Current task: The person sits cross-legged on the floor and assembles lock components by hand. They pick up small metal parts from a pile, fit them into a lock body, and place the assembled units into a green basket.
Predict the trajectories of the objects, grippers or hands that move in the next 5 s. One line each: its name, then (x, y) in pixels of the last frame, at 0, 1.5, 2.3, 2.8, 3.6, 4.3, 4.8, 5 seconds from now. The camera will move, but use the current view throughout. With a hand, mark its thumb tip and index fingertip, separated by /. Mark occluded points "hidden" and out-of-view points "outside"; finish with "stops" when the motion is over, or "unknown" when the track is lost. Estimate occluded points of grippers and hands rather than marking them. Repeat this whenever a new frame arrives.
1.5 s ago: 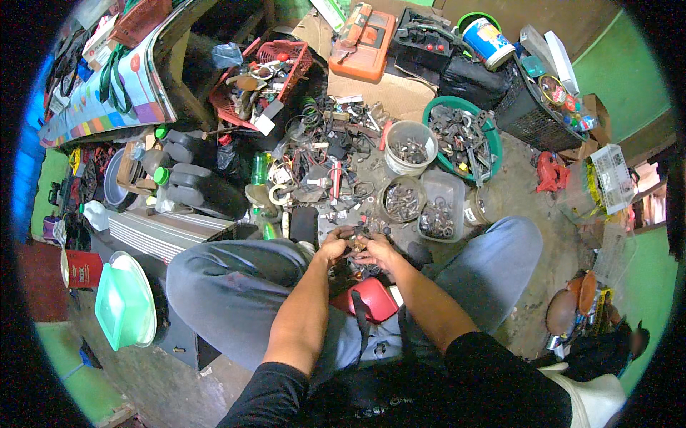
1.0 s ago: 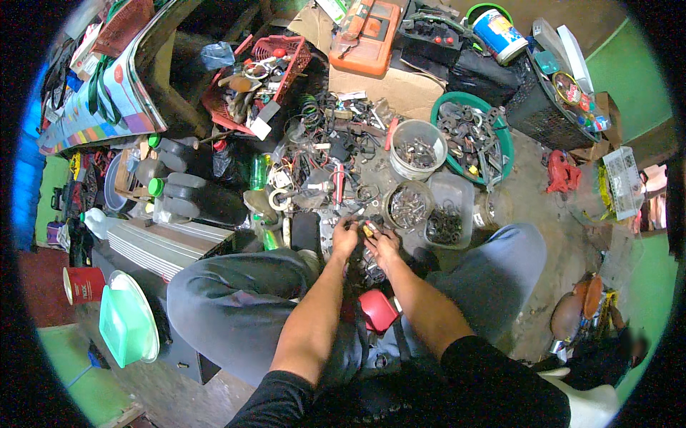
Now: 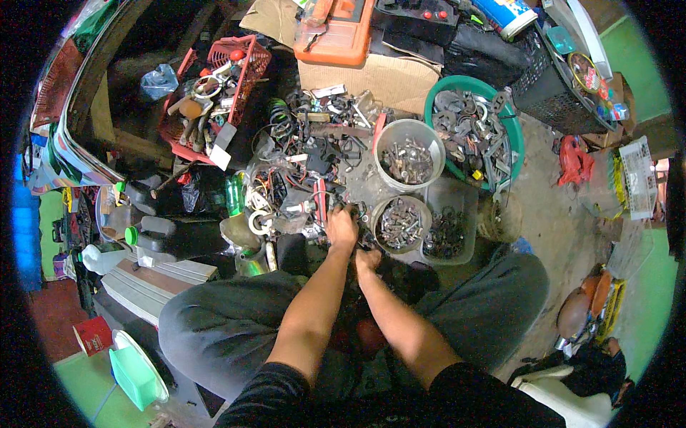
bunch of metal parts with dark round housing: hidden hidden (340, 273) (352, 278) (353, 271) (350, 261) stops
left hand: (353, 219)/(352, 209) (346, 266)/(341, 260) (312, 252)/(321, 256) (347, 269)/(349, 270) (350, 274)/(351, 272) (344, 254)/(341, 243) (332, 257)/(333, 247) (333, 255)/(334, 247)
right hand: (358, 242)/(364, 241) (386, 244)/(391, 244) (348, 264)/(352, 259) (356, 259)/(364, 259) (361, 257)/(366, 255) (360, 250)/(373, 237) (352, 265)/(367, 241) (346, 280)/(350, 251)

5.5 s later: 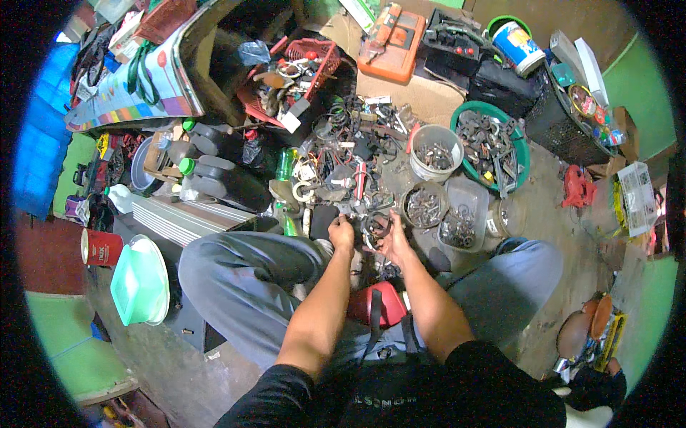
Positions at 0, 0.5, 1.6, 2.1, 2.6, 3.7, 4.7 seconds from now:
bunch of metal parts with dark round housing: (374, 228) (407, 150) (463, 108) (469, 104) (461, 92) (432, 94) (440, 97)
small dark metal piece: hidden hidden hidden hidden (514, 78) (504, 80) (482, 145)
yellow-brown metal part: hidden hidden (463, 136) (477, 115) (470, 106) (445, 105) (452, 109)
left hand: (342, 212)/(347, 216) (357, 115)/(381, 134) (468, 77)/(442, 85) (451, 76)/(484, 102) (440, 74)/(456, 79) (407, 76)/(431, 76) (423, 80)/(438, 81)
right hand: (392, 211)/(373, 219) (449, 121)/(401, 137) (477, 75)/(451, 113) (484, 90)/(465, 115) (515, 75)/(509, 84) (491, 83)/(503, 77) (477, 142)/(481, 143)

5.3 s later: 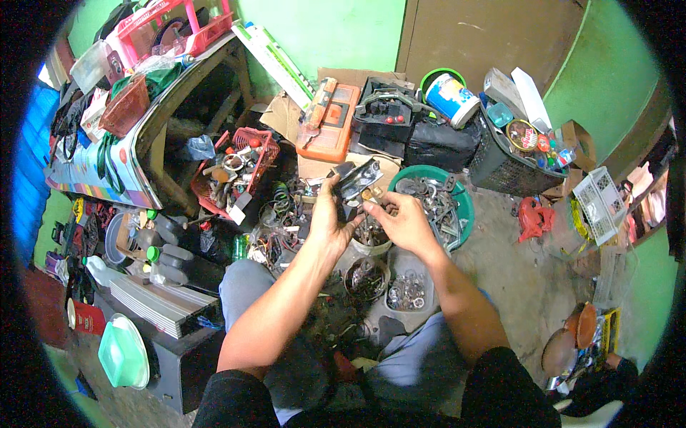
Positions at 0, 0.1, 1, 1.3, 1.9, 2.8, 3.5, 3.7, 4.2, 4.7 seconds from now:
bunch of metal parts with dark round housing: (355, 187) (353, 187) (312, 178) (313, 181) (332, 179) (334, 180) (343, 191) (343, 189) (315, 178) (310, 182)
silver metal socket: hidden (368, 199) (371, 205) (400, 180) (425, 206) hidden hidden hidden hidden hidden
small metal fitting: hidden hidden hidden hidden hidden hidden hidden (353, 204) (378, 186) (402, 187)
yellow-brown metal part: (368, 195) (363, 193) (325, 182) (330, 184) (344, 188) (344, 190) (346, 203) (346, 206) (321, 190) (318, 192)
left hand: (332, 175)/(349, 171) (331, 174)/(350, 170) (289, 169)/(308, 168) (289, 172)/(308, 175) (311, 170)/(325, 173) (312, 167)/(332, 172) (316, 175)/(345, 178) (315, 172)/(344, 177) (290, 170)/(318, 168) (284, 171)/(313, 174)
right hand: (368, 206)/(375, 208) (366, 206)/(375, 210) (372, 219)/(367, 199) (397, 192)/(394, 174) (420, 205)/(425, 199) (425, 165)/(422, 160) (351, 206)/(358, 197) (353, 203)/(353, 197) (372, 192)/(373, 185) (398, 190)/(399, 184)

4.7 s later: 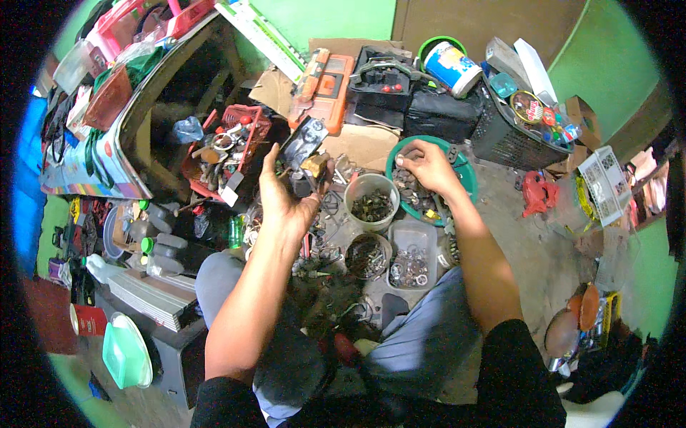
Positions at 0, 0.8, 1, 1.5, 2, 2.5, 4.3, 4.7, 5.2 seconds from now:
bunch of metal parts with dark round housing: (303, 155) (327, 162) (335, 162) (345, 165) (338, 159) (328, 164) (259, 130) (315, 153) (310, 156)
small black block: hidden hidden hidden (340, 195) (339, 190) (334, 196) hidden hidden (359, 183)
yellow-brown metal part: (313, 166) (336, 174) (345, 175) (357, 176) (351, 166) (340, 170) (263, 137) (313, 165) (313, 179)
left hand: (274, 145)/(306, 147) (302, 150)/(332, 152) (306, 151)/(336, 153) (318, 154)/(345, 153) (308, 156)/(339, 157) (304, 152)/(341, 154) (222, 134)/(261, 121) (286, 142)/(323, 143) (292, 152)/(325, 138)
right hand: (400, 162)/(401, 155) (411, 156)/(413, 152) (407, 156)/(406, 153) (359, 189)/(367, 165) (352, 194)/(357, 162) (346, 194)/(350, 174) (402, 179)/(408, 175) (397, 193)/(400, 188) (355, 185)/(356, 169)

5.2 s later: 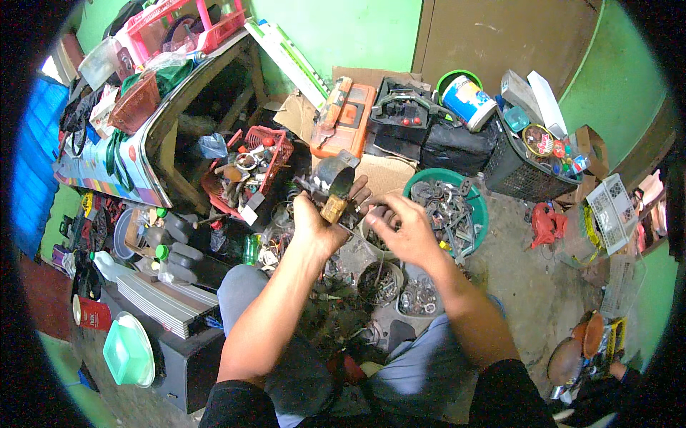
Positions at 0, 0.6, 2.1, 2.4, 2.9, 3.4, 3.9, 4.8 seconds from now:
bunch of metal parts with dark round housing: (332, 185) (341, 184) (379, 177) (389, 181) (387, 178) (366, 180) (340, 200) (368, 203)
small black block: (377, 214) (370, 210) (458, 213) hidden hidden hidden hidden hidden
yellow-brown metal part: (334, 208) (345, 215) (380, 203) (390, 207) (385, 206) (368, 209) (375, 206) (390, 200)
left hand: (316, 180)/(347, 169) (309, 178)/(346, 174) (358, 164)/(377, 168) (372, 169)/(390, 171) (370, 169)/(384, 174) (344, 180)/(362, 178) (356, 207)/(334, 192) (386, 209)/(360, 192)
right hand: (374, 216)/(375, 201) (368, 223)/(376, 201) (458, 199)/(458, 200) (460, 208)/(458, 210) (438, 174)/(438, 176) (367, 220)/(382, 205) (359, 231)/(365, 224) (401, 208)/(408, 209)

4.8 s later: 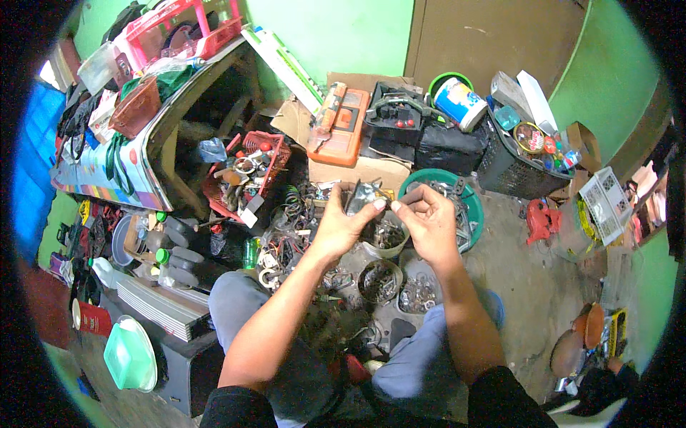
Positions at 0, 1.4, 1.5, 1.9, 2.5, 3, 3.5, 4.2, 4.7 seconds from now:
bunch of metal parts with dark round housing: (366, 199) (367, 199) (373, 197) (359, 194) (357, 198) (357, 198) (356, 205) (306, 190) (393, 180)
yellow-brown metal part: (387, 196) (383, 192) (382, 192) (380, 196) (375, 203) (373, 204) (370, 205) (469, 184) (436, 189)
left hand: (383, 203)/(358, 190) (345, 176)/(353, 179) (353, 178)/(358, 179) (350, 186)/(345, 181) (342, 187)/(346, 189) (340, 188)/(345, 189) (340, 188)/(351, 192) (286, 170)/(310, 163) (373, 162)/(393, 158)
right hand: (398, 202)/(404, 203) (390, 208)/(396, 172) (376, 216)/(386, 176) (364, 212)/(377, 183) (359, 205)/(374, 185) (358, 206)/(372, 190) (379, 197)/(375, 192) (476, 174)/(464, 177) (429, 187)/(424, 179)

